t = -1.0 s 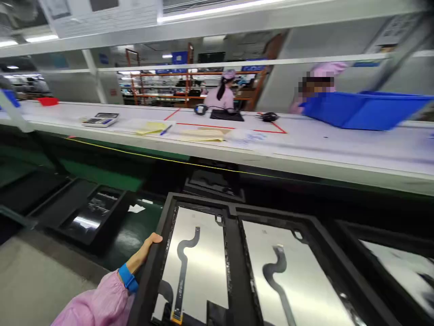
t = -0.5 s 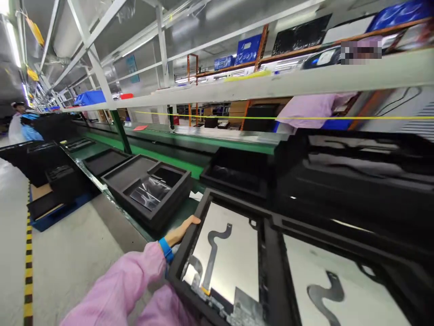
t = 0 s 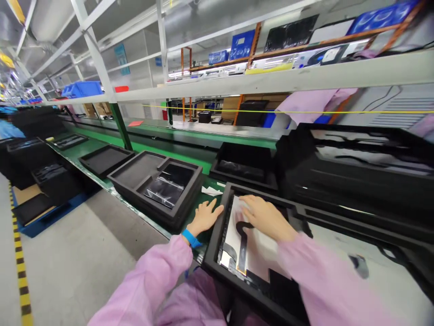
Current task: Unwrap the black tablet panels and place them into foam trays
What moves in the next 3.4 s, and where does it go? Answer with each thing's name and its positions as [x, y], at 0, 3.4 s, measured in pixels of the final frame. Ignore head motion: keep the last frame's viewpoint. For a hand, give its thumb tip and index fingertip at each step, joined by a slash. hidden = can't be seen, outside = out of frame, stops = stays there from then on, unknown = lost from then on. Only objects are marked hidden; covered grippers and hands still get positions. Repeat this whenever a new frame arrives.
black tablet panel with silver back: [256, 249] [294, 241]
left hand: [223, 208]/[220, 203] [234, 196]/[236, 182]
right hand: [234, 203]/[234, 198] [327, 189]/[335, 207]

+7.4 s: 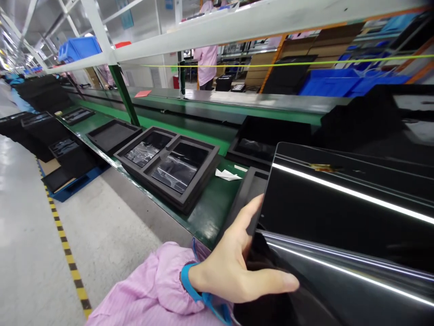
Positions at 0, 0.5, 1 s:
black tablet panel with silver back: [346, 240] [395, 264] [374, 277]
left hand: [341, 324]/[267, 192] [268, 245]/[261, 198] [253, 215]/[251, 188]

